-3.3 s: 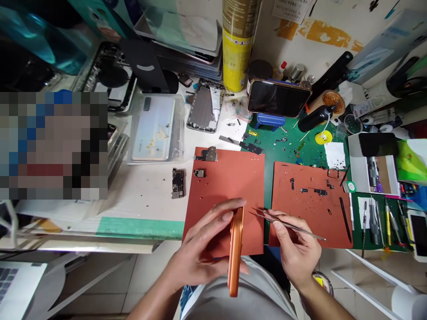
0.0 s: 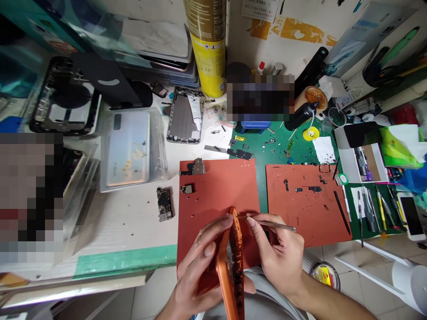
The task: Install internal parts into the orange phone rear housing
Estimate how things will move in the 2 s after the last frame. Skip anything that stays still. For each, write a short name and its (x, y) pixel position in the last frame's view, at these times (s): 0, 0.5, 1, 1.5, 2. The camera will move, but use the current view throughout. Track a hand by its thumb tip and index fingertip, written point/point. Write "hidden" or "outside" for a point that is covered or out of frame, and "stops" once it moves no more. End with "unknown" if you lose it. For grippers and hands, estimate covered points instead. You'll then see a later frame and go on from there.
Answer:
metal tweezers: (269, 223) (266, 231) (271, 234) (282, 239) (280, 214)
right hand: (254, 223)/(250, 220) (255, 226)/(246, 222) (264, 228)/(254, 224) (269, 232)/(263, 226) (267, 214)/(268, 214)

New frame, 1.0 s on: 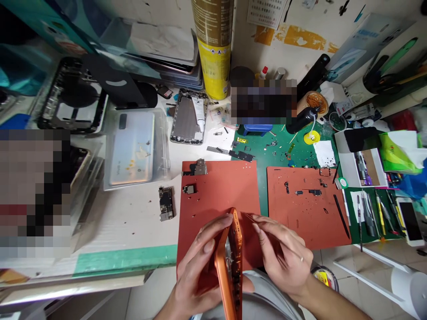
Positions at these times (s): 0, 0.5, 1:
metal tweezers: (272, 236) (282, 241) (281, 216)
left hand: (230, 268)/(220, 226) (249, 295)/(212, 247) (248, 290)/(213, 242)
right hand: (265, 230)/(255, 225) (269, 234)/(264, 228) (268, 216)/(269, 215)

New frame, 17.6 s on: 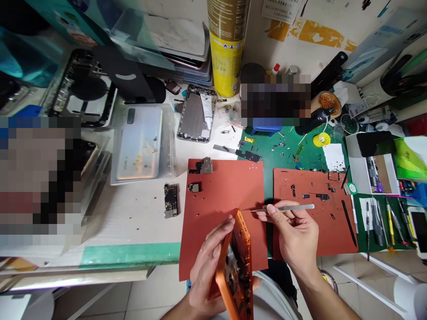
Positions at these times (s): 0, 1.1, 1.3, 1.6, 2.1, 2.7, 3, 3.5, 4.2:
metal tweezers: (282, 209) (276, 215) (275, 217) (276, 220) (276, 221) (276, 226) stops
left hand: (252, 269)/(228, 238) (259, 276)/(225, 248) (259, 280)/(224, 247) (260, 281)/(225, 247) (259, 276)/(229, 246) (260, 280)/(225, 248) (257, 279)/(228, 247) stops
right hand: (270, 208)/(275, 206) (259, 215)/(261, 216) (260, 216)/(261, 218) (260, 220)/(261, 218) (261, 220)/(261, 218) (260, 222)/(257, 220) stops

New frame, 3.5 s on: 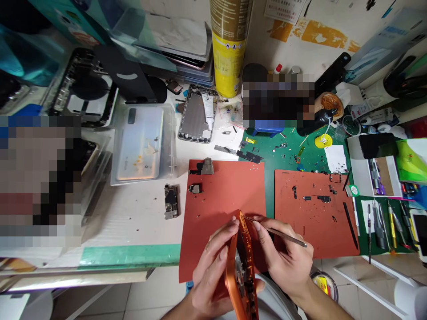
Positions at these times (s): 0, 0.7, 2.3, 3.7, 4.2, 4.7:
orange phone rear housing: (241, 270) (241, 269) (241, 268) (229, 262) (256, 262) (250, 265)
metal tweezers: (276, 232) (276, 231) (277, 218) (284, 214) (294, 219) (293, 222)
left hand: (258, 279)/(229, 249) (258, 280)/(228, 250) (257, 284)/(227, 255) (240, 258)/(231, 227) (256, 241)/(256, 214) (258, 238)/(258, 210)
right hand: (261, 226)/(257, 224) (261, 228)/(256, 224) (261, 218)/(262, 219) (273, 214)/(276, 212) (282, 217)/(283, 215) (278, 219)/(280, 218)

